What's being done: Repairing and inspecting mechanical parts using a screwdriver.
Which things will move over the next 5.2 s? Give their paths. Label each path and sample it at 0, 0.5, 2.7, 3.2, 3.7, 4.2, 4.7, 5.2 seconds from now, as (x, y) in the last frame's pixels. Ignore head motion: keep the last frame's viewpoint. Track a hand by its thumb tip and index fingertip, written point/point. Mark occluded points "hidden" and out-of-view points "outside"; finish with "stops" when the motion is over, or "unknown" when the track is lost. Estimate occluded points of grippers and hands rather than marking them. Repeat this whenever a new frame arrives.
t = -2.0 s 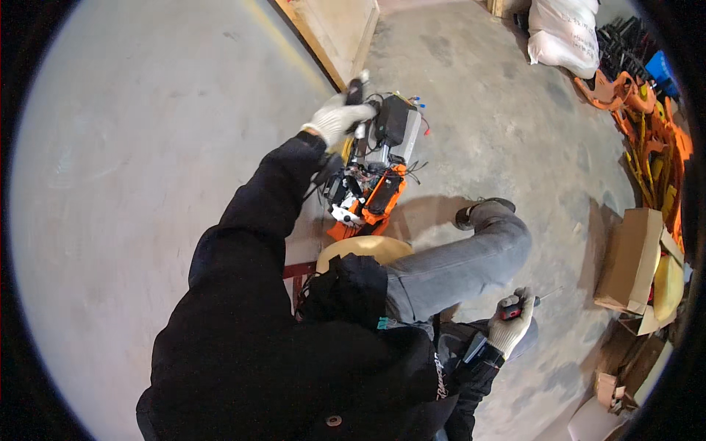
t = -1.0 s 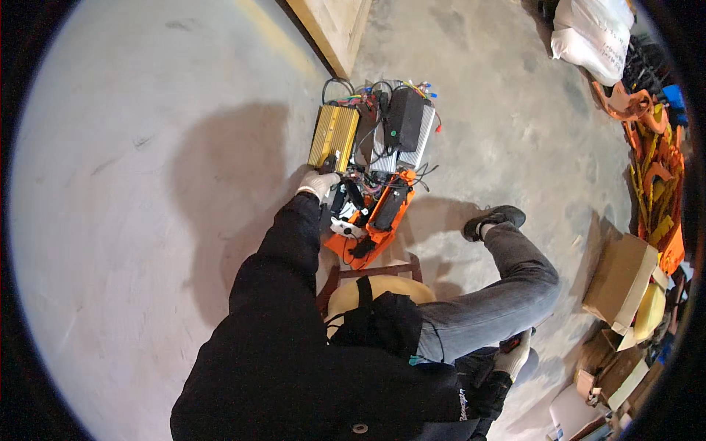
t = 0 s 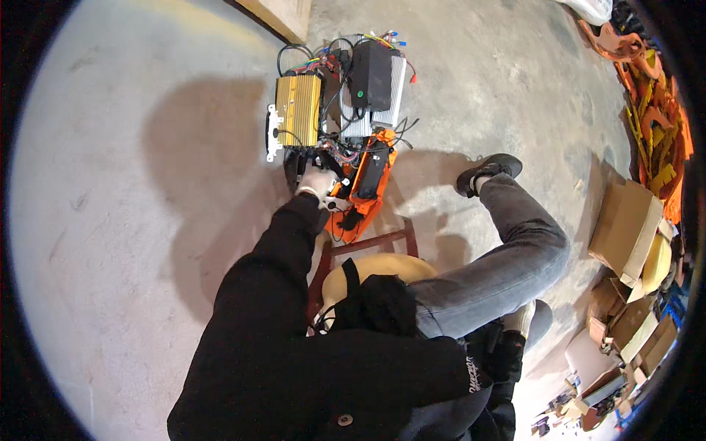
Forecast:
orange plastic housing with black module: (372, 172) (375, 164) (575, 280) (581, 308) (593, 337) (592, 346) (587, 335) (593, 317)
screwdriver with black and red handle: hidden hidden (432, 297) (418, 301) (445, 326) (531, 408) (433, 332) (426, 331)
left hand: (332, 183)/(323, 178) (378, 186)/(350, 174) (560, 302)/(539, 287) (551, 335)/(565, 283) (562, 351)/(583, 308) (587, 335)/(577, 334) (595, 340)/(580, 341) (597, 326)/(582, 322)
right hand: (504, 294)/(512, 283) (515, 296)/(511, 290) (429, 296)/(429, 291) (414, 287)/(413, 286) (451, 325)/(455, 321) (527, 394)/(528, 390) (427, 323)/(420, 322) (414, 309)/(406, 309)

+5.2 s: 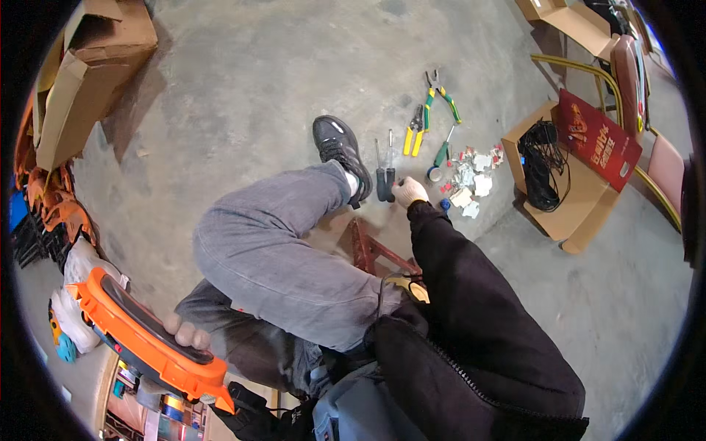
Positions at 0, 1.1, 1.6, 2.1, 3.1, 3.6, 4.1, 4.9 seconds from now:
orange plastic housing with black module: (149, 336) (174, 342) (179, 346) (179, 344) (188, 337) (198, 319) (217, 329) (231, 309)
green-handled screwdriver: (443, 150) (423, 169) (444, 175) (447, 174) (161, 334) (205, 293) (228, 304) (238, 293)
left hand: (142, 345)/(150, 306) (161, 382)/(171, 324) (161, 363)/(173, 325) (166, 363)/(184, 327) (198, 353)/(171, 316) (203, 350)/(182, 314) (191, 342)/(187, 315) (195, 319)/(196, 290)
right hand: (395, 184)/(404, 183) (417, 176)/(423, 173) (430, 185)/(437, 184) (434, 184)/(443, 185) (182, 355)/(185, 336) (215, 306)/(220, 292) (239, 311)/(236, 291) (253, 302)/(249, 288)

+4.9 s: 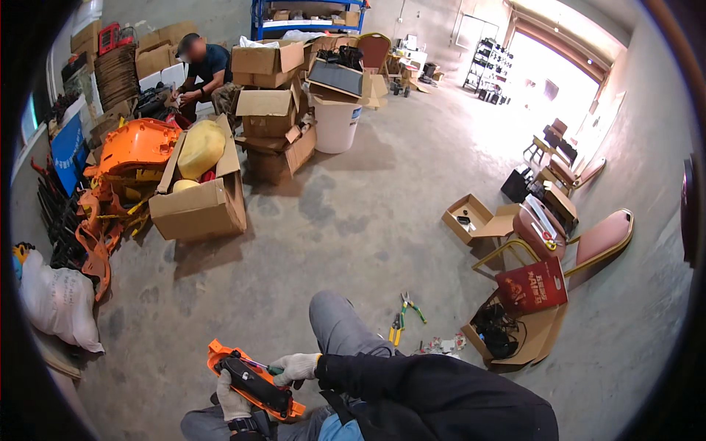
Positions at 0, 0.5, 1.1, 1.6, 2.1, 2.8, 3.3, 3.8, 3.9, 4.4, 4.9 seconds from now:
green-handled screwdriver: (270, 368) (275, 361) (271, 350) (279, 364) (281, 371) (283, 376) (272, 364) stops
left hand: (221, 370)/(233, 357) (246, 380)/(248, 368) (259, 378)/(256, 365) (258, 381)/(240, 360) (258, 384)/(241, 360) (260, 386)/(240, 361) (258, 384)/(236, 363) stops
right hand: (275, 384)/(272, 380) (278, 376)/(279, 373) (280, 360)/(275, 351) (288, 367)/(283, 360) (290, 371)/(283, 367) (290, 373)/(292, 383) (282, 349)/(283, 351) (283, 365)/(279, 350) (280, 358)/(279, 345) stops

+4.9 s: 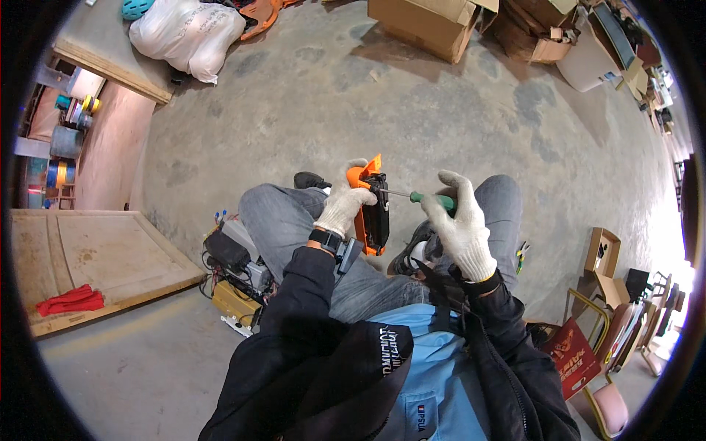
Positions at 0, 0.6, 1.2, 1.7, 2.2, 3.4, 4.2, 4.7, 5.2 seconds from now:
green-handled screwdriver: (415, 197) (414, 199) (416, 199) (418, 197) (420, 197) (409, 178) (400, 180) stops
left hand: (369, 200)/(364, 165) (371, 200)/(366, 166) (373, 201)/(366, 165) (374, 199)/(367, 163) (374, 198)/(367, 163) (380, 199)/(372, 163) stops
right hand: (438, 198)/(444, 182) (440, 198)/(439, 188) (438, 201)/(441, 186) (441, 200)/(439, 191) (441, 203)/(441, 187) (400, 194)/(396, 196) (383, 191)/(386, 199) (382, 196)/(384, 196) (386, 196)/(389, 201)

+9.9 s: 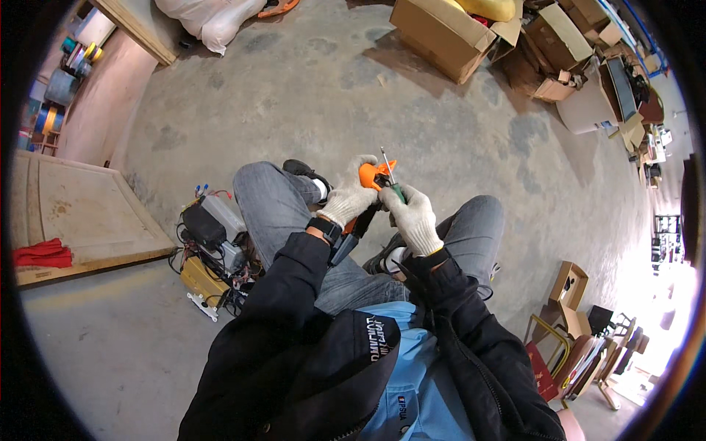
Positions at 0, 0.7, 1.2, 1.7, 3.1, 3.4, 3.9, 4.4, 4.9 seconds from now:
orange plastic housing with black module: (368, 196) (367, 194) (366, 191) (364, 198) (395, 209) (406, 199) (415, 197) (422, 241) (409, 259)
green-handled screwdriver: (395, 186) (416, 185) (440, 187) (465, 189) (461, 208) (476, 221) (482, 241) (508, 255) (507, 269)
left hand: (380, 197)/(373, 164) (375, 196)/(367, 160) (373, 192)/(364, 157) (369, 195)/(360, 161) (384, 207)/(381, 174) (389, 199)/(388, 154) (376, 195)/(379, 161) (358, 305)/(389, 210) (328, 315)/(349, 226)
right hand: (383, 193)/(385, 198) (402, 192)/(403, 197) (428, 188)/(429, 192) (453, 183)/(451, 185) (443, 210)/(441, 211) (463, 215)/(455, 222) (475, 236)/(463, 228) (494, 252)/(485, 227) (485, 273)/(484, 238)

